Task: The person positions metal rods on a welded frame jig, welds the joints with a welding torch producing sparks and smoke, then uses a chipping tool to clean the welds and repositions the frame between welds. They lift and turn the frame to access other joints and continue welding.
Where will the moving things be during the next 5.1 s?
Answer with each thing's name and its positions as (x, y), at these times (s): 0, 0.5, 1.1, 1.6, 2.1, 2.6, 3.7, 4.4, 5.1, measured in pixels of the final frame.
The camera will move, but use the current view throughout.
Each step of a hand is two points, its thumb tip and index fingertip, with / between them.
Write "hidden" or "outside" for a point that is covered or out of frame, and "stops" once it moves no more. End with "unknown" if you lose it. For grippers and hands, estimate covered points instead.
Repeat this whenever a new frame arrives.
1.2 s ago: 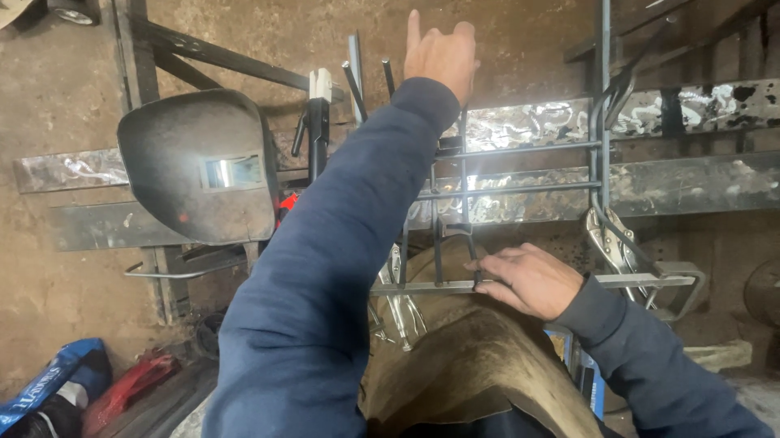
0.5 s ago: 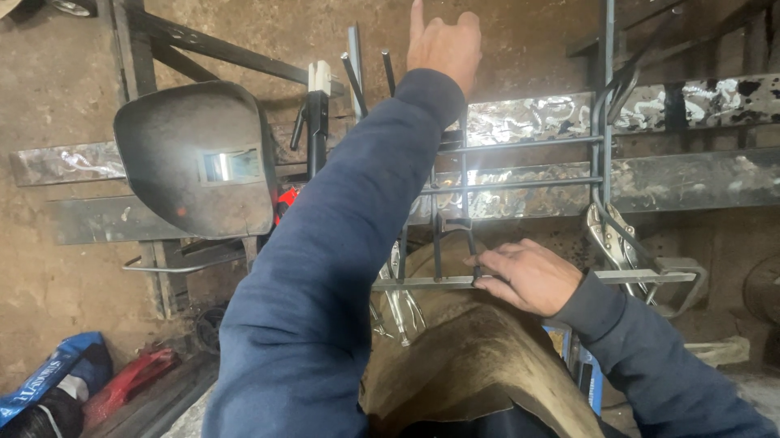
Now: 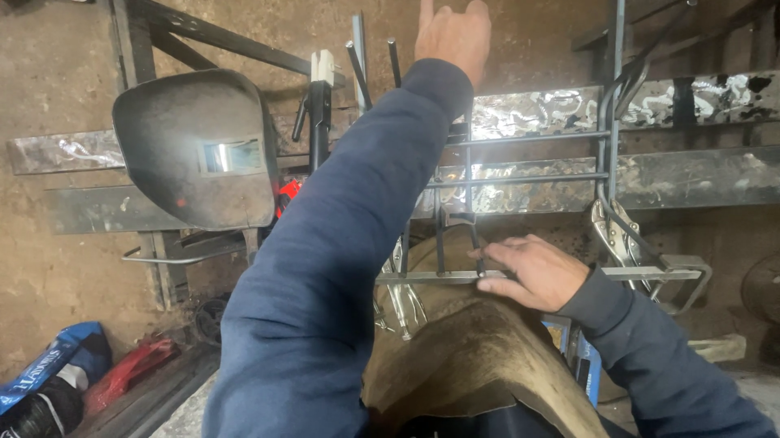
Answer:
black and white welding electrode holder: (319, 107) (319, 107) (319, 107) (319, 107) (319, 107) (319, 107) (407, 179) (409, 174) (411, 169)
bent metal rod: (469, 170) (469, 170) (469, 167) (467, 166) (467, 164) (467, 159) (470, 151) stops
left hand: (470, 46)/(473, 23) (469, 36)/(472, 29) (469, 38)/(471, 25) (487, 33)/(464, 3) (266, 159)/(242, 151) (314, 192)/(301, 192) (364, 220)/(374, 182) (375, 214)/(385, 173) (375, 211)/(384, 170)
right hand: (482, 290)/(473, 250) (482, 280)/(476, 253) (481, 277)/(477, 253) (481, 277)/(480, 251) (483, 275)/(474, 251) (487, 273)/(474, 245) (481, 278)/(473, 254) stops

